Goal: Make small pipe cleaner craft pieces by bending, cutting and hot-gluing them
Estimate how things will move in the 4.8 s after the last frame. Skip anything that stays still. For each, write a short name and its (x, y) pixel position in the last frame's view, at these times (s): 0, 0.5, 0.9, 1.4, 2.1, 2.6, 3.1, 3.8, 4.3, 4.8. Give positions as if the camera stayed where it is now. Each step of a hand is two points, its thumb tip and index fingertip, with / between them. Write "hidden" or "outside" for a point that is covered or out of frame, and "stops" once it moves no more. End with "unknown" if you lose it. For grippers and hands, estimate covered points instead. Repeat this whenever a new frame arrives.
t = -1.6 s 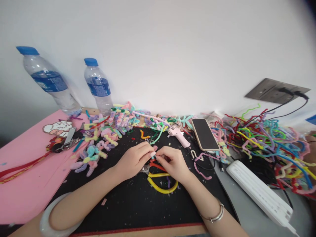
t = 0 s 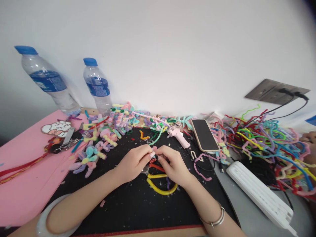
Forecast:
pink hot glue gun: (178, 136) (178, 136) (178, 136) (178, 136) (178, 136) (178, 136) (178, 136) (178, 135) (183, 130) (201, 129)
left hand: (152, 153)/(150, 161) (153, 153)/(153, 159) (153, 154)/(154, 159) (153, 154)/(156, 157) (155, 155)/(155, 161) (154, 155)/(153, 161) (155, 156)/(154, 163) (147, 146)/(149, 149) (148, 149)/(151, 155) (148, 149)/(151, 154)
right hand: (160, 156)/(153, 157) (160, 153)/(157, 157) (160, 153)/(157, 159) (167, 148)/(165, 152) (167, 148)/(167, 155) (158, 154)/(160, 160) (163, 151)/(167, 160) (181, 140)/(180, 131) (184, 137)/(184, 130) (192, 132)/(192, 136)

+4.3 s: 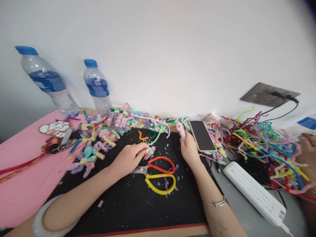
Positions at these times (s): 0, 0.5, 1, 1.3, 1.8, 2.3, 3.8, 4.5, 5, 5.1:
pink hot glue gun: (181, 130) (198, 130) (182, 139) (175, 144) (173, 146) (173, 146) (182, 137) (175, 138) (179, 142) (179, 142)
left hand: (147, 149)/(149, 155) (147, 149)/(150, 154) (146, 149)/(149, 153) (145, 149)/(148, 152) (145, 149)/(148, 152) (146, 149)/(149, 152) (146, 149)/(148, 152) (147, 150)/(151, 155) (151, 155)/(153, 158) (150, 154)/(152, 153)
right hand: (182, 137)/(181, 130) (190, 133)/(190, 137) (177, 144)/(180, 149) (173, 152)/(180, 156) (172, 153)/(178, 158) (172, 153)/(179, 158) (186, 145)/(184, 135) (177, 141)/(172, 138) (159, 154)/(154, 158) (162, 151)/(158, 154)

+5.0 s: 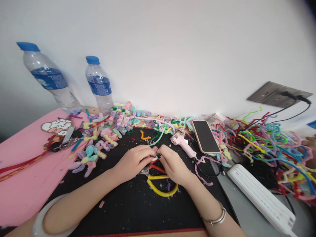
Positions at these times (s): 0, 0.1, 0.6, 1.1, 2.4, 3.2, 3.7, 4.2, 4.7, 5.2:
left hand: (153, 156)/(155, 159) (152, 155)/(155, 153) (152, 155)/(152, 154) (153, 153)/(154, 149) (154, 156)/(156, 154) (154, 157)/(156, 155) (155, 158)/(156, 156) (154, 160)/(156, 159) (154, 157)/(154, 161) (155, 157)/(156, 161)
right hand: (161, 155)/(157, 159) (165, 152)/(160, 155) (166, 150)/(164, 152) (167, 151)/(165, 154) (165, 150)/(165, 152) (162, 153)/(160, 154) (162, 153)/(159, 153) (161, 155)/(160, 157) (160, 155)/(158, 157) (161, 155)/(161, 158)

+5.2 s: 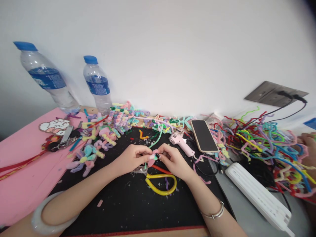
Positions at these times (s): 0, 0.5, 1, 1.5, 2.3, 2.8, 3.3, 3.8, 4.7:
small pink and mint pipe cleaner craft piece: (154, 157) (153, 157) (153, 156) (148, 143) (135, 142) (128, 142) (124, 144) stops
long mint green pipe cleaner: (156, 143) (156, 143) (156, 143) (156, 143) (156, 143) (156, 143) (156, 143) (155, 147) (151, 163)
left hand: (153, 156)/(154, 160) (153, 155)/(154, 161) (153, 155)/(154, 159) (146, 142)/(148, 143) (138, 139)/(134, 142) (137, 139)/(132, 140) (145, 153)/(144, 154) (146, 153)/(145, 153) (153, 160)/(146, 166)
right hand: (159, 154)/(159, 157) (159, 155)/(159, 157) (159, 154)/(158, 157) (164, 149)/(161, 149) (168, 145)/(167, 146) (160, 156)/(160, 158) (161, 153)/(163, 159) (165, 147)/(163, 150) (160, 155)/(151, 148)

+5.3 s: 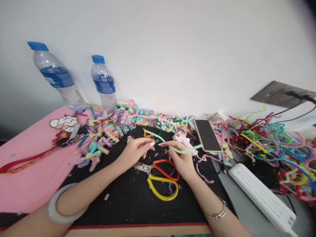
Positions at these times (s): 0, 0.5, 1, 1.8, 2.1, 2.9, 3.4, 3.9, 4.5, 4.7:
long mint green pipe cleaner: (173, 148) (163, 151) (167, 151) (162, 151) (168, 151) (173, 146) (178, 152) (179, 156) (182, 164) (181, 161)
left hand: (154, 143)/(156, 144) (154, 143)/(151, 150) (158, 156)/(150, 162) (160, 179)/(148, 180) (161, 171)/(149, 173) (156, 158)/(159, 155) (155, 154)/(157, 155) (156, 152)/(156, 156) (160, 160)/(155, 165) (160, 158)/(154, 164)
right hand: (168, 148)/(163, 145) (162, 151)/(159, 151) (164, 150)/(166, 154) (156, 167)/(162, 168) (161, 155)/(168, 164) (167, 147)/(167, 158) (165, 150)/(168, 159) (166, 152)/(167, 161) (162, 157)/(165, 167) (164, 155)/(166, 165)

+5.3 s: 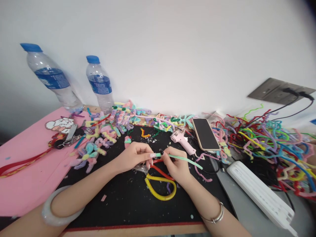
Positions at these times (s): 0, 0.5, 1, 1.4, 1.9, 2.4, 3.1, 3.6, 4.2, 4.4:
long mint green pipe cleaner: (176, 157) (177, 153) (164, 160) (160, 169) (160, 169) (159, 166) (157, 166) (158, 166) (157, 151) (157, 151)
left hand: (156, 155)/(152, 162) (155, 149)/(157, 152) (151, 146)/(151, 150) (154, 151)/(151, 157) (154, 151)/(151, 159) (155, 153)/(150, 159) (155, 150)/(152, 158) (155, 152)/(151, 158) (148, 141)/(145, 146) (147, 139)/(144, 144)
right hand: (163, 153)/(164, 163) (167, 150)/(166, 157) (167, 148)/(161, 147) (159, 157)/(159, 162) (164, 151)/(164, 156) (163, 152)/(164, 159) (168, 147)/(168, 154) (168, 147)/(168, 153) (182, 140)/(187, 131) (181, 144)/(185, 134)

